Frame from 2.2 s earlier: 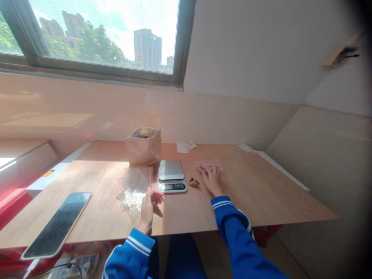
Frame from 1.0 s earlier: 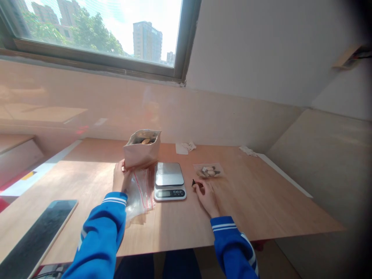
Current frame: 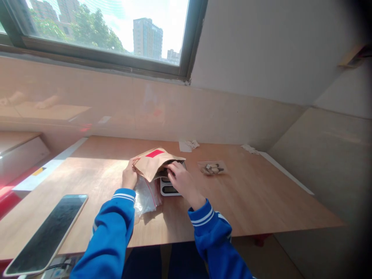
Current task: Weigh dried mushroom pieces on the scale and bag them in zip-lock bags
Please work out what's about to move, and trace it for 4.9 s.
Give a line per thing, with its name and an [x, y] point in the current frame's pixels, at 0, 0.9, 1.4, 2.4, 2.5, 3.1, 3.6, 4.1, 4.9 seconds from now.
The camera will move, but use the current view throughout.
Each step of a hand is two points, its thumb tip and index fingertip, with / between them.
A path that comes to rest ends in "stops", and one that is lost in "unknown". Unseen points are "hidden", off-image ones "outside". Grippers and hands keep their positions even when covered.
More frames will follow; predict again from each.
brown paper pouch with red label: [155, 163] [155, 164] [156, 164] [155, 161] [156, 160] [157, 164] [156, 164] [147, 147] [151, 152]
pale round dried mushroom slice: hidden hidden hidden hidden hidden hidden hidden [180, 168] [172, 173]
right hand: [169, 171]/[162, 169] [166, 171]/[162, 164] [168, 175]/[166, 175] [188, 171]/[183, 163] [181, 172]/[172, 167] unknown

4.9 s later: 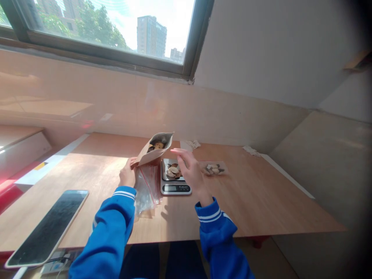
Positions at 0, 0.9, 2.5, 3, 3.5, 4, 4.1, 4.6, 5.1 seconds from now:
brown paper pouch with red label: [153, 150] [156, 161] [143, 141] stops
brown dried mushroom slice: hidden hidden [196, 184] [198, 181] [184, 175] stops
left hand: [137, 165]/[137, 160] [138, 167]/[140, 161] [138, 163]/[134, 161] [138, 163]/[134, 160] [138, 162]/[133, 161] [139, 161]/[134, 161] [139, 161]/[133, 161] [132, 161]/[127, 158] unknown
right hand: [181, 157]/[172, 151] [168, 163]/[168, 165] [201, 183]/[201, 181] [203, 183]/[202, 182] [191, 176]/[188, 174] [195, 178]/[189, 175] [196, 178]/[190, 176] stops

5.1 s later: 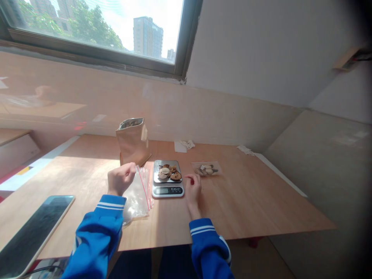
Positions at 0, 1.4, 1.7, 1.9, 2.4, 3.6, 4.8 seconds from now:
clear zip-lock bag with red seal: hidden [147, 189] [148, 181] stops
pale round dried mushroom slice: [164, 172] [164, 172] [164, 172] [164, 172] hidden hidden [149, 184]
right hand: [190, 180]/[186, 178] [173, 175]/[170, 174] [178, 180]/[175, 172] [179, 178]/[178, 173] [173, 165]/[169, 156] [166, 170]/[164, 165] [168, 174]/[167, 167]

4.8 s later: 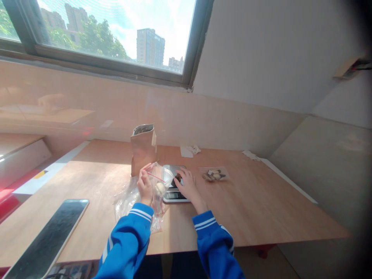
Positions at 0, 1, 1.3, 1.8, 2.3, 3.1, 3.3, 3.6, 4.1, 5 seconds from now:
clear zip-lock bag with red seal: [158, 187] [158, 187] [158, 187] [159, 186] [158, 190] [178, 180] [182, 189] [180, 201] [182, 204] [180, 205]
handful of dried mushroom pieces: [177, 179] [165, 164] hidden hidden hidden hidden hidden hidden hidden hidden
pale round dried mushroom slice: [161, 188] [160, 188] [160, 188] [161, 189] [160, 191] [184, 182] [189, 188] [186, 199] [187, 201] [184, 201]
left hand: [143, 171]/[150, 166] [144, 171]/[151, 166] [142, 171]/[149, 166] [146, 173]/[151, 166] [150, 175]/[153, 166] [160, 174]/[158, 167] [165, 181]/[165, 179] [166, 190]/[166, 189] [167, 191]/[166, 190] [164, 192]/[164, 191]
right hand: [178, 178]/[176, 172] [167, 164]/[166, 157] [181, 174]/[178, 168] [178, 169]/[175, 166] [158, 174]/[158, 174] [195, 172]/[186, 173] [202, 176]/[193, 177] [199, 187]/[193, 188] [204, 192]/[195, 195] [202, 194]/[197, 193]

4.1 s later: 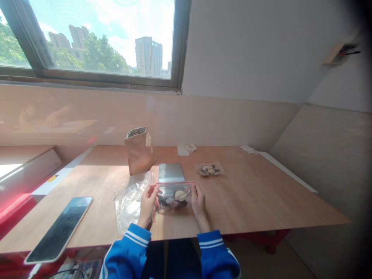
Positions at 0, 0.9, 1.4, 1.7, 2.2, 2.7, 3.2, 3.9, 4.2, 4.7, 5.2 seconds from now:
right hand: [194, 185]/[188, 190] [192, 187]/[189, 188] [193, 189]/[190, 190] [193, 189]/[190, 188] [190, 189]/[189, 188] [190, 190]/[191, 185] [186, 191]/[185, 190] [187, 191]/[185, 192] [186, 192]/[185, 188] [184, 193]/[185, 195] [183, 194]/[181, 193]

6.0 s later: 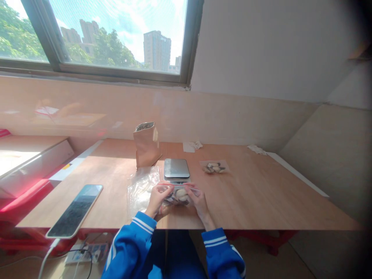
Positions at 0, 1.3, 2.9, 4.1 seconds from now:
clear zip-lock bag with red seal: [178, 195] [175, 197] [175, 196] [217, 177]
right hand: [186, 188]/[184, 187] [178, 190]/[177, 191] [194, 183]/[183, 191] [213, 180]/[217, 173]

